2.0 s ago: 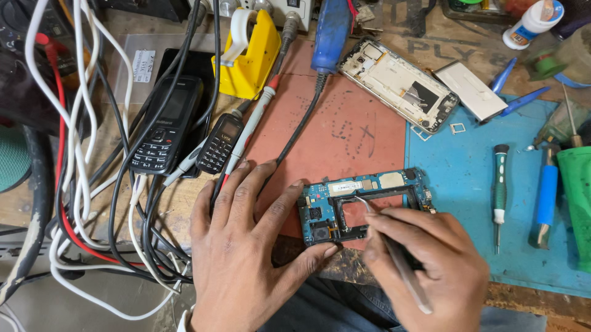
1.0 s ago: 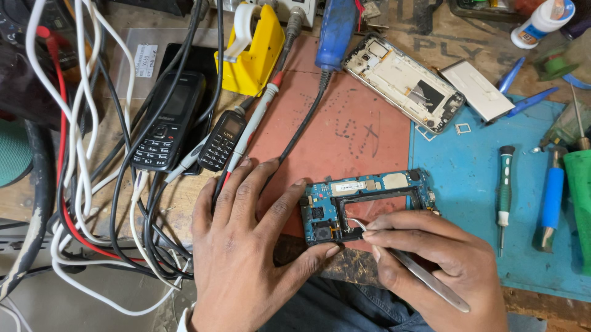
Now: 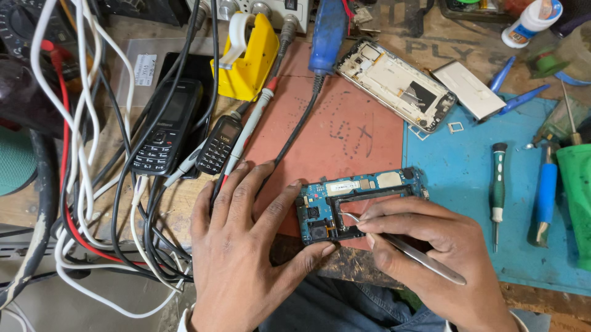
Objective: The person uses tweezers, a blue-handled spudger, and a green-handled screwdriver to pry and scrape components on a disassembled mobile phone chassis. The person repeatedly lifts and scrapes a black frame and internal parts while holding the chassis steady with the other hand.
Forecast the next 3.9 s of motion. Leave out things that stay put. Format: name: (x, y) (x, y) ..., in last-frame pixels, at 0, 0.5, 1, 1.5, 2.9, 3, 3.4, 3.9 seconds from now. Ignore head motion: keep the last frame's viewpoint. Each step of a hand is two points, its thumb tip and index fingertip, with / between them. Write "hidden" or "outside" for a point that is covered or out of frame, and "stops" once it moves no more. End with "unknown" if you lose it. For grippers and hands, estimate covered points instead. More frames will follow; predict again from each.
curved metal tweezers: (404, 248) (408, 246) (410, 247) (414, 252) (417, 239) (421, 246) (424, 244) (511, 236)
right hand: (381, 253)/(374, 227) (380, 256)/(372, 229) (384, 259)/(376, 232) (382, 260)/(372, 233) (390, 240)/(383, 218) (383, 247)/(376, 227) (383, 243)/(378, 222) (481, 217)/(497, 207)

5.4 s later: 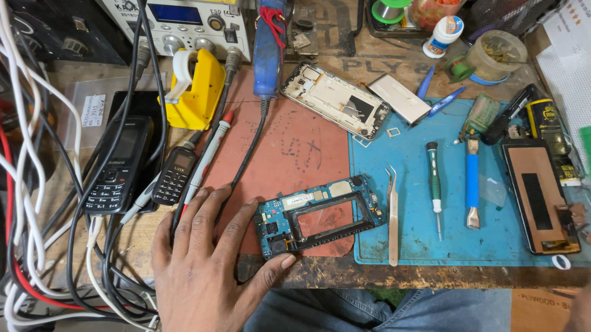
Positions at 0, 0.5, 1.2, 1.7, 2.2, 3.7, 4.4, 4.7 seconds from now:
blue-handled spudger brush: (472, 182) (472, 182) (472, 182) (472, 182) (472, 182) (424, 251) (429, 256) (367, 258)
left hand: (286, 262)/(245, 206) (286, 260)/(245, 207) (292, 260)/(248, 206) (294, 259)/(250, 207) (298, 260)/(253, 203) (305, 260)/(262, 203) stops
right hand: (542, 219)/(584, 207) (542, 219)/(574, 210) (529, 217)/(552, 208) (519, 217)/(537, 209) (423, 217)/(444, 203) (420, 245)/(428, 223) (382, 227)/(376, 207) (364, 259)/(364, 241)

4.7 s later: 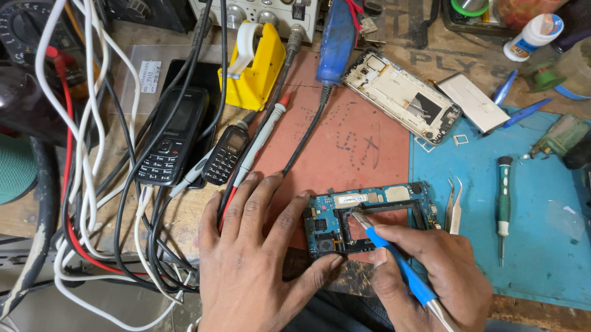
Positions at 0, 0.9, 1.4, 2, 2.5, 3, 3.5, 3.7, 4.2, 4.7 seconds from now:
blue-handled spudger brush: (404, 268) (422, 269) (412, 254) (406, 270) (439, 263) (425, 265) (420, 267) (417, 277) (434, 277) (579, 211)
right hand: (394, 266)/(397, 247) (415, 242)/(404, 230) (401, 238)/(390, 228) (372, 236)/(379, 209) (395, 223)/(405, 208) (393, 254)/(392, 240) (392, 240)/(390, 216) (390, 259)/(382, 239) (372, 263)/(359, 228) (532, 226)/(553, 206)

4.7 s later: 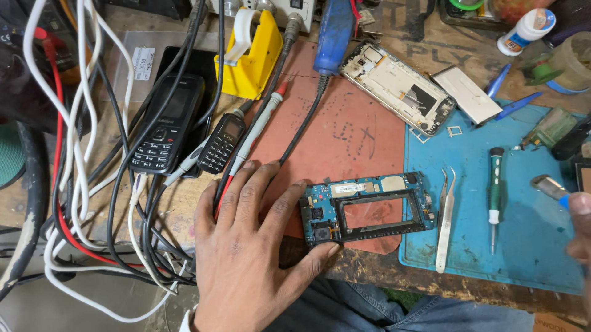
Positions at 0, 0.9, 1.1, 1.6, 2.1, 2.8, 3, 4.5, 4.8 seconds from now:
blue-handled spudger brush: (567, 200) (547, 225) (534, 226) stops
green-handled screwdriver: (494, 197) (494, 197) (494, 197) (486, 180) (523, 266) (378, 263) (382, 260) stops
right hand: (520, 218)/(540, 199) (492, 239)/(530, 214) (486, 247)/(520, 212) (472, 201)/(502, 200) (451, 251)/(471, 230) (363, 270)/(381, 243) (363, 266)/(383, 243) (359, 278)/(378, 243) (360, 267)/(377, 244)

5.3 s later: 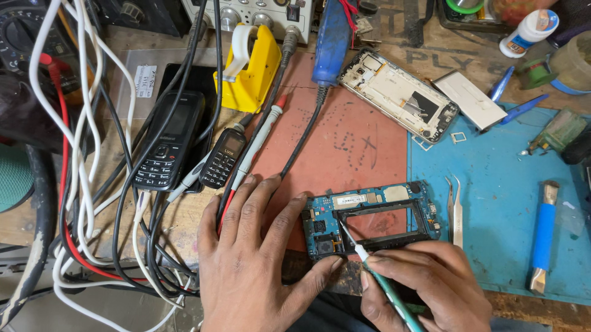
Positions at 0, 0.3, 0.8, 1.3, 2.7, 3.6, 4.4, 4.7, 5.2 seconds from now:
green-handled screwdriver: (379, 278) (390, 270) (377, 272) (383, 275) (380, 275) (379, 277) (388, 275) stops
right hand: (362, 280)/(377, 258) (360, 272)/(374, 241) (360, 265)/(378, 241) (368, 282)/(388, 266) (363, 280)/(376, 258) (362, 278)/(374, 256) (369, 279)/(381, 256) (373, 275)/(387, 255) (369, 278)/(383, 258)

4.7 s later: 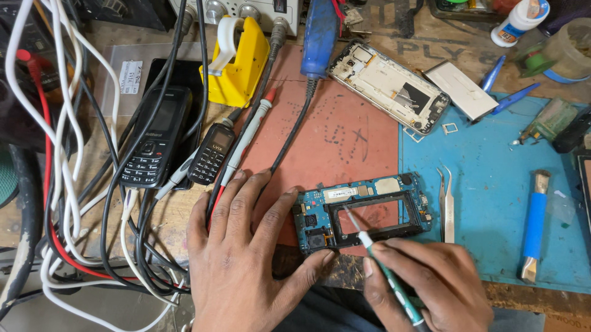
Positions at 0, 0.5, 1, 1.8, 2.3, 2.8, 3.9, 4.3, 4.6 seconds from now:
green-handled screwdriver: (382, 267) (380, 269) (371, 274) (372, 273) (366, 277) (374, 266) (372, 269) (377, 272) (378, 267)
right hand: (368, 269)/(381, 248) (363, 271)/(377, 251) (360, 272)/(369, 253) (360, 274)/(370, 254) (351, 293)/(353, 266) (365, 278)/(376, 259) (367, 279)/(374, 260) (367, 286)/(376, 261) (368, 280)/(379, 253)

